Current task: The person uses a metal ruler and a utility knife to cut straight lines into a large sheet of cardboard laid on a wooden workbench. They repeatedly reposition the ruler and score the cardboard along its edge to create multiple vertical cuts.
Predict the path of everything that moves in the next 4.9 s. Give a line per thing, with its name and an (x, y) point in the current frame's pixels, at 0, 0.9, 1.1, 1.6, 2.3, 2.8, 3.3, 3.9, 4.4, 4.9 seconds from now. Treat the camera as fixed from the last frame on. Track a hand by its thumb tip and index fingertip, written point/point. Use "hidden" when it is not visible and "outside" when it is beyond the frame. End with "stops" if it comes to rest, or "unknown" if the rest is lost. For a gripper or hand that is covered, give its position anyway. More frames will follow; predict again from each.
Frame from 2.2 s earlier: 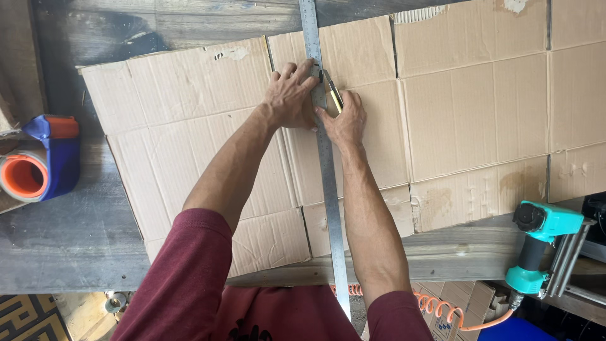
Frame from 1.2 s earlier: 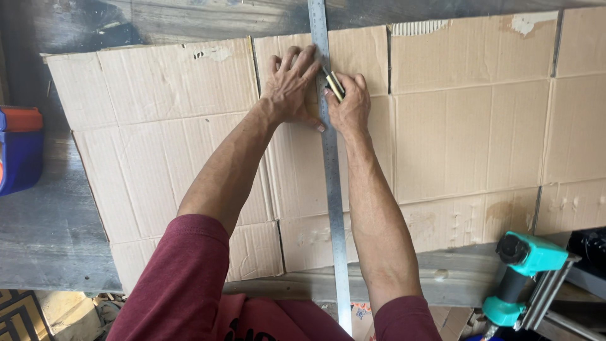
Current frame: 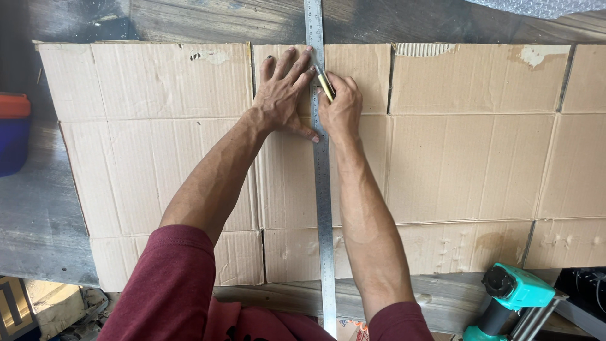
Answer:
left hand: (317, 144)/(314, 64) (316, 143)/(314, 67) (317, 142)/(313, 67) (316, 142)/(313, 69) (315, 145)/(313, 68) (316, 144)/(315, 66) (313, 137)/(316, 70) (314, 138)/(317, 72) (314, 128)/(318, 74) (312, 133)/(314, 95)
right hand: (319, 91)/(328, 73) (315, 94)/(322, 79) (315, 94)/(323, 77) (314, 94)/(322, 79) (315, 94)/(322, 79) (315, 95)/(322, 79) (315, 95)/(324, 80) (316, 95)/(324, 79) (315, 96)/(323, 83) (318, 102)/(323, 93)

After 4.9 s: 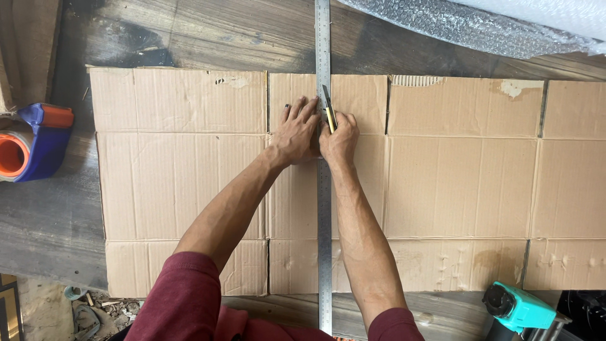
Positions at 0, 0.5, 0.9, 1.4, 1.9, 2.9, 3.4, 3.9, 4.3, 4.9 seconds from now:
long metal ruler: (324, 187) (324, 189) (325, 189) (323, 187) (324, 189) (324, 191) (324, 205) (322, 205) (320, 206) (317, 205)
yellow and black utility knife: (330, 115) (327, 143) (335, 173) (334, 205) (336, 223) (338, 255) (342, 278) (340, 289) (337, 293) (333, 293)
left hand: (318, 150)/(321, 117) (316, 159)/(322, 143) (323, 195)/(318, 165) (320, 237)/(315, 201) (315, 253)/(314, 218) (320, 287)/(322, 246) (320, 293)/(327, 255) (317, 292)/(331, 258) (315, 293)/(327, 257) (309, 294)/(317, 258)
right hand: (324, 124)/(329, 116) (325, 150)/(327, 140) (331, 179)/(334, 172) (328, 208)/(333, 202) (326, 225)/(334, 221) (329, 261)/(332, 253) (333, 283)/(335, 275) (326, 301)/(329, 292) (323, 305)/(326, 297) (319, 306)/(324, 292)

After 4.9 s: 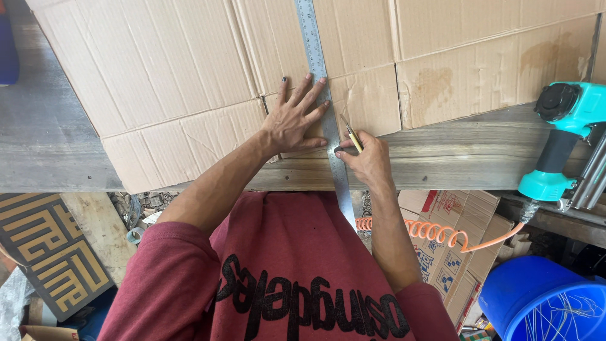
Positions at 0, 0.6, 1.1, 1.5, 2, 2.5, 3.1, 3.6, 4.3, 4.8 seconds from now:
long metal ruler: (311, 32) (311, 32) (311, 29) (310, 29) (310, 28) (311, 27) (311, 27) (310, 29) (308, 11) (311, 6)
yellow and black utility knife: (353, 138) (353, 139) (354, 136) (354, 136) (354, 136) (353, 136) (354, 133) (354, 135) (357, 105) outside
left hand: (326, 145)/(327, 106) (331, 143)/(333, 102) (331, 142)/(336, 100) (331, 142)/(335, 100) (332, 142)/(336, 100) (331, 143)/(335, 101) (332, 142)/(335, 100) (331, 143)/(335, 101) (328, 134)/(329, 85) (301, 4)/outside
right hand: (340, 155)/(342, 140) (341, 154)/(343, 141) (341, 153)/(343, 142) (342, 152)/(343, 140) (342, 153)/(343, 143) (340, 152)/(343, 143) (339, 148)/(342, 137) (340, 150)/(342, 141) (338, 115)/(346, 106) (330, 2)/(336, 0)

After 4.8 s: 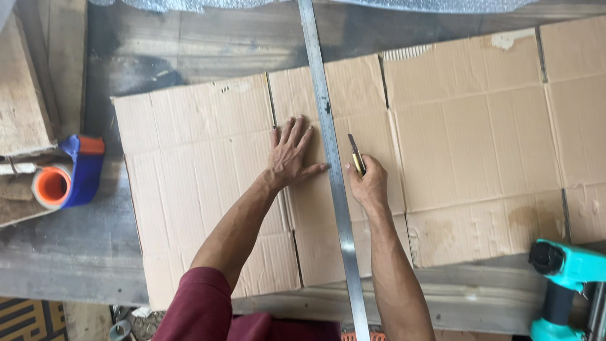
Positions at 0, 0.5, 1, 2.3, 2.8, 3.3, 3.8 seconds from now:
yellow and black utility knife: (357, 159) (341, 127) (342, 126) (345, 110) (331, 87) (331, 91) (332, 99)
left hand: (328, 168)/(313, 128) (330, 148)/(316, 92) (328, 146)/(316, 91) (331, 145)/(324, 94) (329, 148)/(323, 94) (328, 148)/(323, 98) (328, 148)/(323, 99)
right hand: (349, 166)/(353, 163) (334, 136)/(342, 129) (331, 136)/(338, 130) (341, 115)/(342, 104) (334, 104)/(334, 84) (332, 105)/(329, 88) (334, 111)/(331, 93)

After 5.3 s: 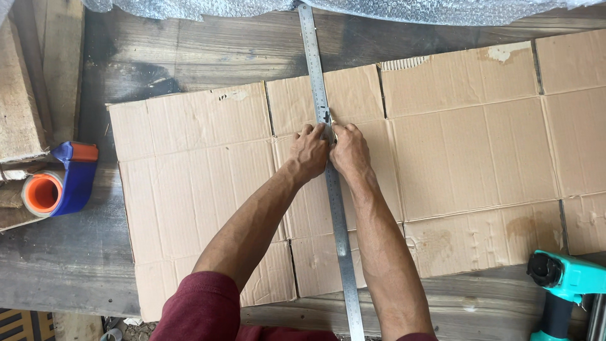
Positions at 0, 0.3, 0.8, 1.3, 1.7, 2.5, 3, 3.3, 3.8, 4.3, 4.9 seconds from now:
yellow and black utility knife: (334, 134) (336, 139) (338, 148) (341, 160) (342, 169) (346, 188) (346, 195) (347, 200) (349, 211) (350, 221) (351, 234)
left hand: (323, 157)/(324, 150) (332, 188)/(327, 139) (331, 184)/(329, 161) (333, 196)/(330, 159) (334, 199)/(330, 165) (337, 217)/(331, 172) (336, 221)/(333, 185) (340, 236)/(333, 185) (339, 233)/(332, 192) (337, 232)/(333, 199) (338, 239)/(333, 200)
right hand: (336, 144)/(333, 126) (337, 151)/(334, 132) (341, 160)/(337, 142) (342, 172)/(339, 153) (344, 181)/(341, 162) (347, 199)/(344, 179) (348, 207)/(346, 187) (348, 212)/(345, 192) (349, 223)/(347, 202) (350, 234)/(348, 213) (351, 245)/(349, 224)

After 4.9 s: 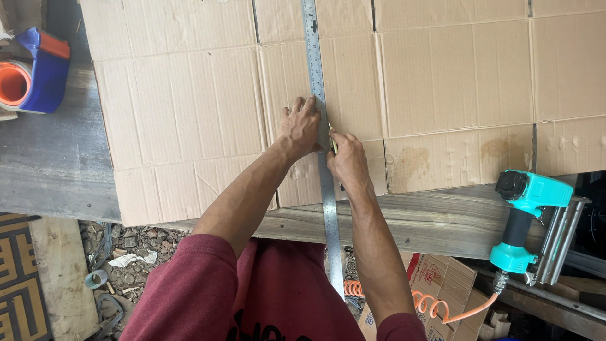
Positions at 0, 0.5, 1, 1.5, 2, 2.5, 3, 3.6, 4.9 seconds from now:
yellow and black utility knife: (333, 143) (334, 150) (335, 157) (335, 160) (336, 164) (337, 173) (340, 185) (340, 204) (348, 229)
left hand: (321, 151)/(318, 113) (319, 150)/(317, 115) (320, 152)/(317, 119) (319, 156)/(319, 128) (322, 173)/(319, 131) (326, 186)/(321, 138) (325, 189)/(320, 138) (325, 189)/(320, 136) (324, 190)/(326, 136)
right hand: (333, 152)/(333, 133) (332, 160)/(333, 141) (332, 164)/(332, 144) (333, 167)/(333, 146) (334, 172)/(333, 151) (336, 180)/(334, 161) (339, 193)/(337, 173) (336, 212)/(338, 188) (347, 242)/(343, 219)

